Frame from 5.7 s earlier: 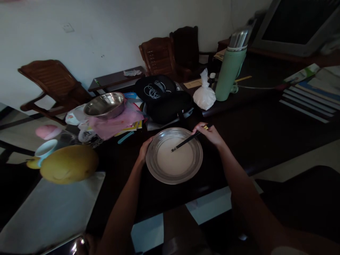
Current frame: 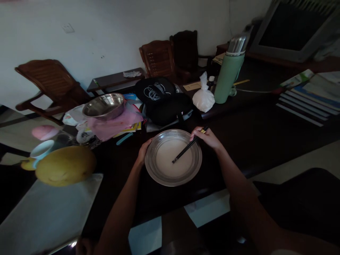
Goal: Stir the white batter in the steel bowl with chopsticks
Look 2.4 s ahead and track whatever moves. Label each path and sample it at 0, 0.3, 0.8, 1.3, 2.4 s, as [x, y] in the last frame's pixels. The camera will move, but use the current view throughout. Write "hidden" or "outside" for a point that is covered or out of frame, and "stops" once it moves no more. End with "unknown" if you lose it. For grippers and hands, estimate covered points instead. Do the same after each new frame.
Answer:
pair of black chopsticks: [189, 147] [191, 148] [187, 143] [192, 144] [193, 141]

